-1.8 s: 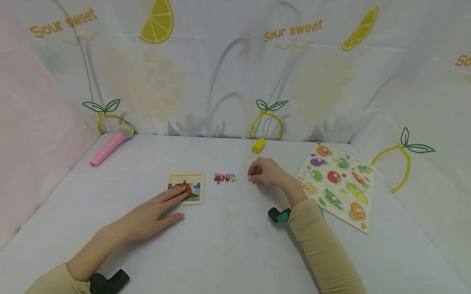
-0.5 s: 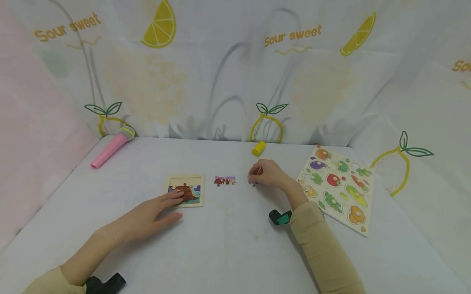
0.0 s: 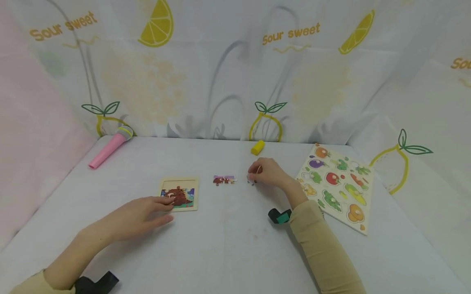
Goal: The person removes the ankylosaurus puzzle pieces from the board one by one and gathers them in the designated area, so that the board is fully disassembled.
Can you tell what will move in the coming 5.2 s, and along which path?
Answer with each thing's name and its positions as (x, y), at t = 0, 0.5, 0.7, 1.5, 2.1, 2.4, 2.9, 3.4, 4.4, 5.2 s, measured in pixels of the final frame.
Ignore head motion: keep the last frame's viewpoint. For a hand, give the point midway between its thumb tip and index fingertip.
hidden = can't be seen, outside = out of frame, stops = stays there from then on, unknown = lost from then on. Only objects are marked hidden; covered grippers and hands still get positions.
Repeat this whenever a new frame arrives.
right hand: (245, 175) (239, 172) (222, 171) (174, 183) (169, 185) (168, 188) (165, 187) stops

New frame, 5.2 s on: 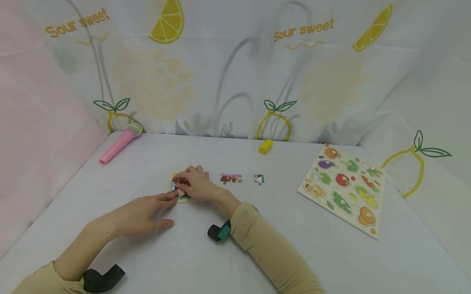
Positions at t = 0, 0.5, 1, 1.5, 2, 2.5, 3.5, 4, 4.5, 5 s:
blue and brown puzzle piece: (176, 186) (176, 185) (176, 183) (179, 177) (183, 174) (222, 177) (224, 192) stops
right hand: (170, 184) (171, 184) (172, 182) (175, 177) (180, 174) (217, 178) (222, 192) stops

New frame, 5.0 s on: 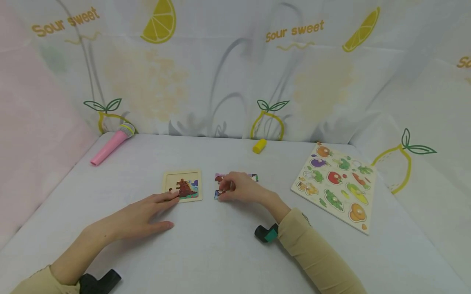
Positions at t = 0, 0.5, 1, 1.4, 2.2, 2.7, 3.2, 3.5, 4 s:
right hand: (216, 195) (216, 195) (216, 195) (216, 195) (203, 175) (179, 183) stops

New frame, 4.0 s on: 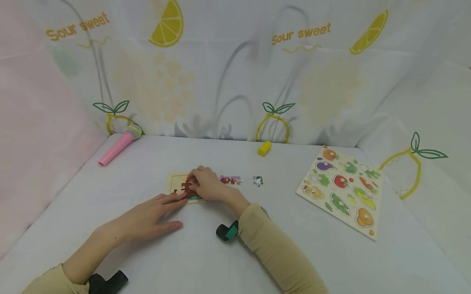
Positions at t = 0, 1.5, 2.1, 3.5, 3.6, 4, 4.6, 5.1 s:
brown puzzle piece: (187, 187) (186, 186) (187, 186) (189, 183) (190, 183) (193, 180) (248, 189) (247, 194)
right hand: (184, 184) (184, 184) (183, 183) (184, 179) (185, 179) (191, 176) (242, 185) (243, 191)

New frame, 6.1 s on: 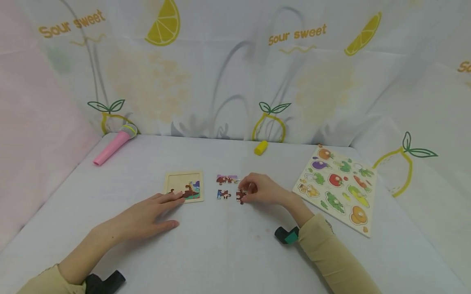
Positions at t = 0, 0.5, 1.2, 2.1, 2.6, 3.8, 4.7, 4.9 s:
right hand: (237, 195) (237, 195) (237, 195) (236, 194) (243, 178) (187, 187) stops

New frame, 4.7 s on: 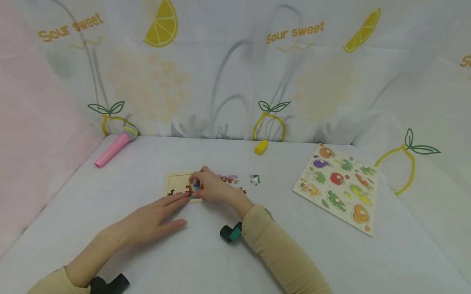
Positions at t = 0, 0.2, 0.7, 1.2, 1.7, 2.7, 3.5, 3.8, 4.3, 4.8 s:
blue and green puzzle piece with brown tab: (195, 186) (195, 185) (196, 185) (196, 184) (196, 183) (207, 177) (259, 187) (260, 189) stops
right hand: (186, 189) (186, 189) (186, 189) (187, 188) (188, 185) (204, 176) (256, 186) (258, 189) stops

